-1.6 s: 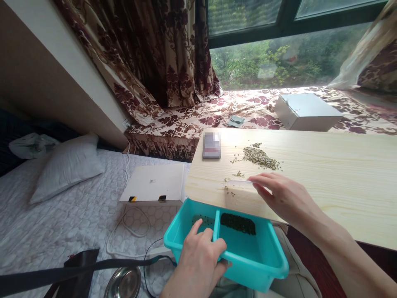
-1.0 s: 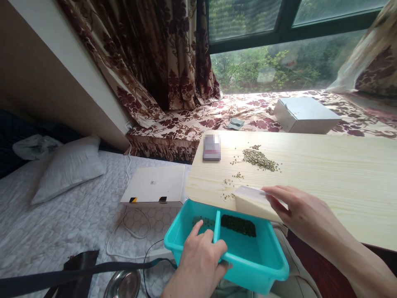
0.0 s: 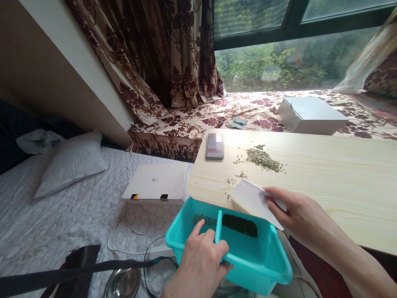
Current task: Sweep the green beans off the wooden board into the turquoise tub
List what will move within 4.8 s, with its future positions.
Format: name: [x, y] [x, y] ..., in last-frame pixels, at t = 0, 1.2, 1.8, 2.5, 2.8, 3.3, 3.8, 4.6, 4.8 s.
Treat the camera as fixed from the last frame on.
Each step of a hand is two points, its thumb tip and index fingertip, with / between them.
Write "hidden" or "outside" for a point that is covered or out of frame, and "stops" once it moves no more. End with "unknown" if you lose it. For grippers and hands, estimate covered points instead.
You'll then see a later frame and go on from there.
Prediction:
turquoise two-compartment tub: [228, 243] [221, 241] [219, 239] [219, 239] [219, 239] [230, 247] stops
white plastic scraper: [256, 201] [239, 189] [249, 198] [245, 207] [249, 213] [255, 184] [257, 193] [258, 202] [259, 201]
left hand: [226, 266]/[221, 256] [218, 263]/[215, 256] [217, 257]/[214, 254] [216, 257]/[213, 254] [217, 258]/[214, 254] [229, 270]/[224, 260] [228, 267]/[223, 258] stops
right hand: [266, 196]/[258, 195] [255, 188]/[246, 189] [265, 196]/[255, 199] [261, 201]/[250, 202] [267, 207]/[256, 208] [268, 183]/[259, 180] [269, 191]/[259, 188] [272, 198]/[260, 196] [274, 199]/[262, 197]

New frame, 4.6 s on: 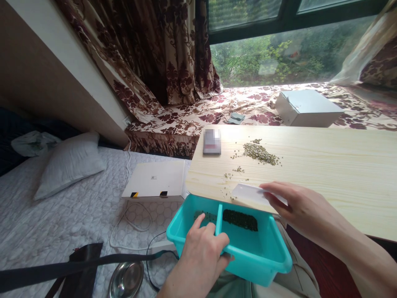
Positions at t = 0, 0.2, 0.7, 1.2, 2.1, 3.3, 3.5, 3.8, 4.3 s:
turquoise two-compartment tub: [228, 237] [227, 237] [224, 234] [215, 230] [251, 245] [217, 236] [208, 234] [209, 233] [216, 234]
white plastic scraper: [254, 195] [255, 194] [254, 197] [243, 192] [257, 191] [256, 180] [259, 177] [262, 176] [265, 180]
left hand: [227, 257]/[222, 249] [227, 257]/[221, 250] [221, 252]/[218, 247] [213, 245]/[211, 243] [251, 270]/[241, 258] [212, 259]/[208, 253] [204, 248]/[203, 248] [204, 250]/[203, 248] [212, 253]/[209, 248]
right hand: [268, 190]/[257, 189] [270, 191]/[258, 190] [267, 193]/[256, 193] [256, 190]/[245, 190] [269, 188]/[259, 187] [270, 177]/[261, 177] [272, 176]/[264, 174] [276, 174]/[267, 173] [277, 178]/[269, 176]

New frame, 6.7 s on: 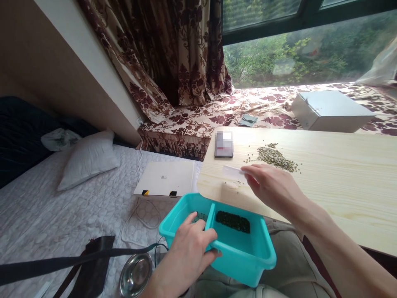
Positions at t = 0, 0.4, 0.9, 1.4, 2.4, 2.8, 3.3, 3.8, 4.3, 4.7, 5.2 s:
turquoise two-compartment tub: [218, 235] [212, 232] [216, 234] [216, 234] [238, 246] stops
white plastic scraper: [237, 174] [242, 179] [255, 192] [256, 196] [258, 178] [271, 180] [266, 185] [272, 194] [268, 193] [274, 194] [274, 199]
left hand: [216, 253]/[212, 247] [209, 248]/[206, 244] [212, 250]/[209, 246] [212, 250]/[211, 245] [236, 268]/[229, 257] [236, 270]/[230, 256] [237, 272]/[230, 258] [237, 270]/[232, 255] [237, 269]/[231, 255] stops
right hand: [250, 174]/[243, 177] [254, 179]/[246, 182] [271, 192]/[263, 193] [270, 198]/[260, 201] [269, 176]/[258, 179] [288, 181]/[276, 179] [281, 181]/[269, 180] [287, 190]/[275, 190] [286, 191]/[274, 191] [293, 194]/[280, 192] [293, 198]/[279, 196]

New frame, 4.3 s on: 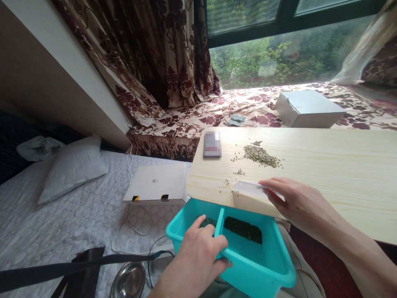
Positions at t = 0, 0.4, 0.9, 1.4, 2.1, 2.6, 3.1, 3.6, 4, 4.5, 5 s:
turquoise two-compartment tub: [230, 243] [229, 243] [229, 243] [241, 248] [261, 252] [245, 246] [226, 239] [219, 238] [213, 237] [231, 241] [252, 248]
white plastic scraper: [253, 189] [258, 190] [258, 194] [259, 194] [243, 190] [241, 209] [247, 183] [253, 190] [247, 191] [249, 183] [247, 187]
left hand: [228, 265]/[221, 252] [228, 264]/[221, 252] [228, 263]/[221, 253] [240, 270]/[233, 258] [265, 283]/[253, 265] [243, 276]/[234, 257] [225, 262]/[219, 249] [216, 257]/[213, 248] [209, 253]/[207, 248] [229, 264]/[224, 253] [255, 277]/[244, 259]
right hand: [268, 185]/[258, 186] [274, 188]/[263, 187] [275, 192]/[263, 191] [275, 193]/[263, 192] [254, 191]/[245, 194] [254, 196]/[243, 199] [256, 177]/[251, 179] [266, 189]/[257, 188] [259, 191]/[250, 192] [259, 180]/[252, 178] [256, 181]/[248, 181]

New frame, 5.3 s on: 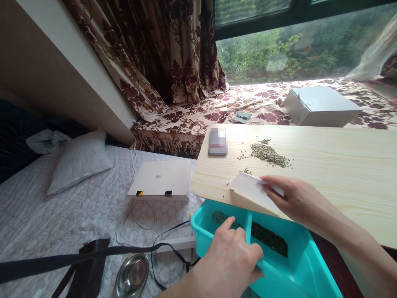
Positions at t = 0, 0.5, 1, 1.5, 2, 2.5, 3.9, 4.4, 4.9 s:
turquoise two-compartment tub: [258, 249] [259, 249] [259, 250] [259, 250] [259, 250] [260, 249] [231, 239] [236, 242] [236, 242]
white plastic scraper: [254, 189] [242, 200] [256, 197] [255, 190] [256, 193] [248, 190] [231, 192] [264, 188] [256, 187]
left hand: [261, 278]/[249, 260] [261, 277]/[250, 260] [263, 278]/[250, 259] [262, 278]/[250, 260] [262, 278]/[250, 259] [262, 277]/[251, 259] [230, 264]/[222, 251] [232, 264]/[226, 252] [232, 266]/[225, 253]
right hand: [266, 185]/[257, 183] [255, 193]/[248, 199] [265, 187]/[261, 194] [265, 184]/[258, 185] [264, 186]/[257, 188] [257, 186]/[251, 187] [245, 187]/[236, 190] [272, 180]/[264, 180] [265, 177]/[259, 179]

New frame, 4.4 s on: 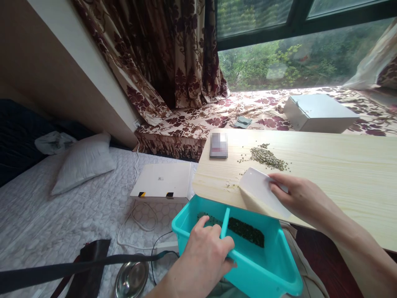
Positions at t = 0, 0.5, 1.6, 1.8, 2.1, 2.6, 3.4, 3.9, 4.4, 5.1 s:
turquoise two-compartment tub: [235, 243] [235, 243] [236, 244] [230, 243] [213, 237] [210, 234] stops
white plastic scraper: [262, 190] [255, 189] [263, 198] [260, 196] [258, 200] [252, 191] [250, 192] [251, 194] [254, 192] [243, 189]
left hand: [232, 265]/[225, 253] [231, 267]/[225, 254] [231, 266]/[225, 254] [226, 265]/[220, 254] [211, 258]/[205, 248] [208, 254]/[202, 244] [206, 252]/[202, 243] [206, 251]/[201, 243] [206, 250]/[202, 244] [204, 248]/[201, 244]
right hand: [270, 182]/[263, 182] [263, 179]/[258, 181] [271, 189]/[265, 191] [267, 188]/[262, 190] [264, 189]/[258, 192] [258, 179]/[256, 185] [257, 181]/[254, 186] [256, 182]/[253, 188] [260, 180]/[256, 184] [248, 177]/[244, 182]

